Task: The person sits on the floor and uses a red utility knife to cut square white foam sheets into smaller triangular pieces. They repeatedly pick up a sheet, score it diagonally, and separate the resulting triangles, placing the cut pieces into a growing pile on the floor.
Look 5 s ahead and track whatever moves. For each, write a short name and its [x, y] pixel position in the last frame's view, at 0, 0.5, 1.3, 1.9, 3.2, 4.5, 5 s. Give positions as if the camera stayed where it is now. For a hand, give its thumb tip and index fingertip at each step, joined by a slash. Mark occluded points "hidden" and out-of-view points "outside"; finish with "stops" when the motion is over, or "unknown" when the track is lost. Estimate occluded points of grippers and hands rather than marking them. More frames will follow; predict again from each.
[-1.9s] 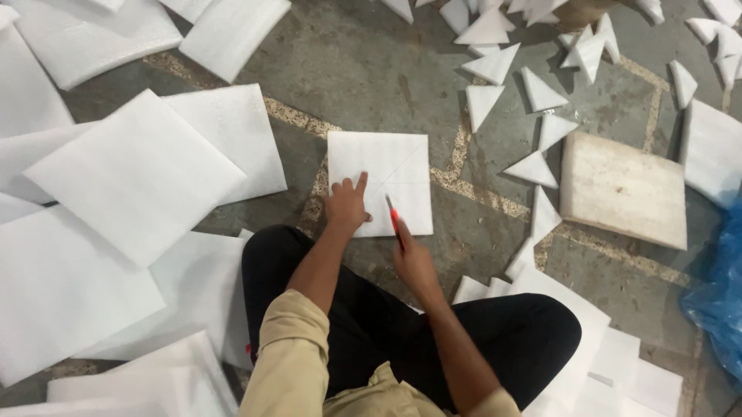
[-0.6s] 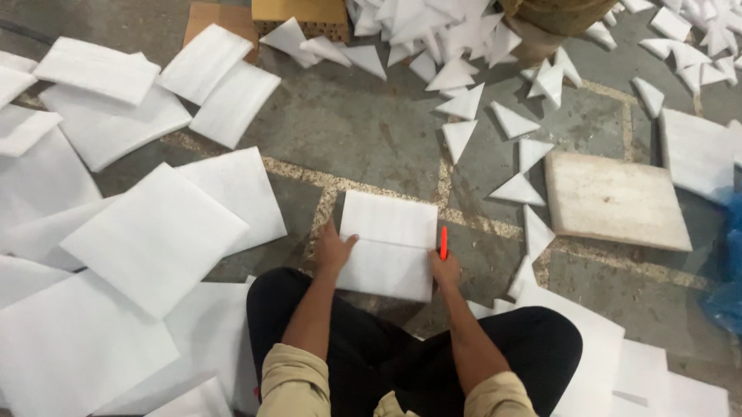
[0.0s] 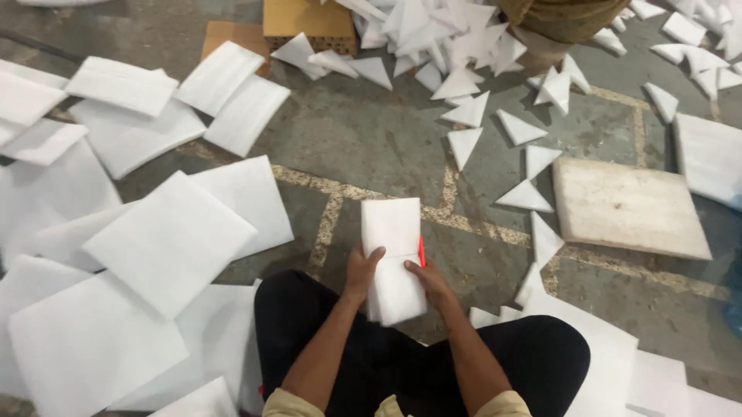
red utility knife: [422, 251] [406, 289] [469, 268] [478, 257] [382, 236] [385, 255] [366, 170]
square white foam sheet: [393, 259] [378, 300] [373, 295] [373, 7] hidden hidden hidden
square white foam sheet: [170, 243] [170, 243] [170, 243] [170, 243] [361, 222] [366, 211] [367, 208]
left hand: [382, 246]/[376, 234] [391, 279]/[387, 262] [374, 299]/[364, 262] [384, 99]/[338, 40] [347, 252]/[341, 211] [360, 254]/[352, 207] [364, 245]/[346, 199]
right hand: [406, 264]/[407, 260] [386, 307]/[397, 274] [449, 283]/[463, 259] [468, 262]/[471, 244] [388, 263]/[392, 234] [393, 284]/[392, 252] [373, 194]/[369, 167]

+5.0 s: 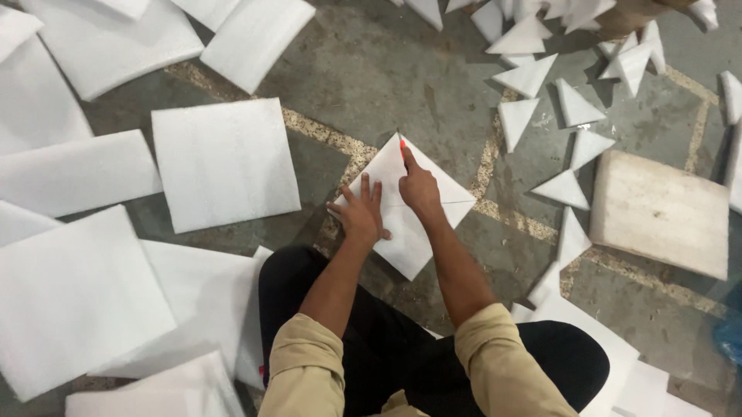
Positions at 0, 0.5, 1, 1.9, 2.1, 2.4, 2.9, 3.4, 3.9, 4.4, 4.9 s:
red utility knife: [403, 148] [414, 275] [414, 210] [416, 292] [414, 250] [409, 176] [414, 270] [472, 225] [450, 213] [435, 224] [447, 240]
square white foam sheet: [403, 205] [403, 203] [404, 210] [405, 200] [402, 202] [404, 205] [404, 205] [425, 237] [431, 233] [398, 266] [411, 288]
left hand: [388, 239]/[375, 181] [391, 234]/[377, 176] [392, 240]/[379, 186] [393, 242]/[380, 203] [391, 237]/[381, 195] [387, 239]/[384, 182] [388, 237]/[385, 181] [383, 234]/[374, 203] [428, 209]/[405, 190] [380, 207]/[364, 186] [392, 235]/[375, 201]
right hand: [407, 179]/[407, 145] [418, 301]/[418, 271] [416, 245]/[420, 211] [423, 328]/[422, 291] [418, 283]/[421, 249] [411, 208]/[414, 176] [418, 293]/[417, 265] [460, 238]/[472, 230] [440, 218]/[434, 209] [409, 246]/[417, 239] [413, 254]/[417, 224]

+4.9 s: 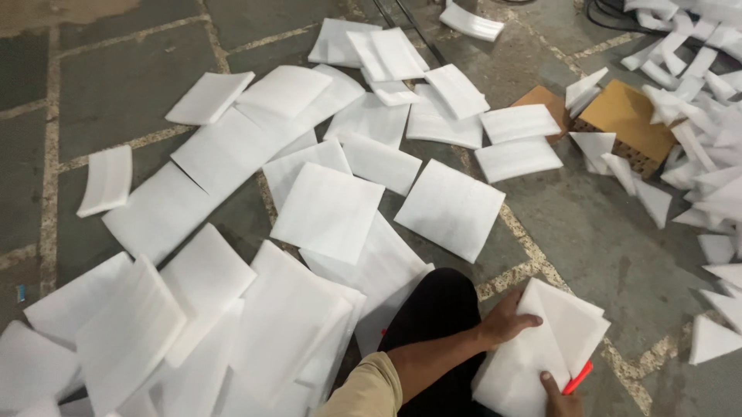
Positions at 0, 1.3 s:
red utility knife: [577, 378] [531, 394]
square white foam sheet: [541, 347] [511, 399]
left hand: [538, 320]/[536, 293] outside/[520, 358]
right hand: [538, 364]/[553, 350] [499, 405]/[554, 390]

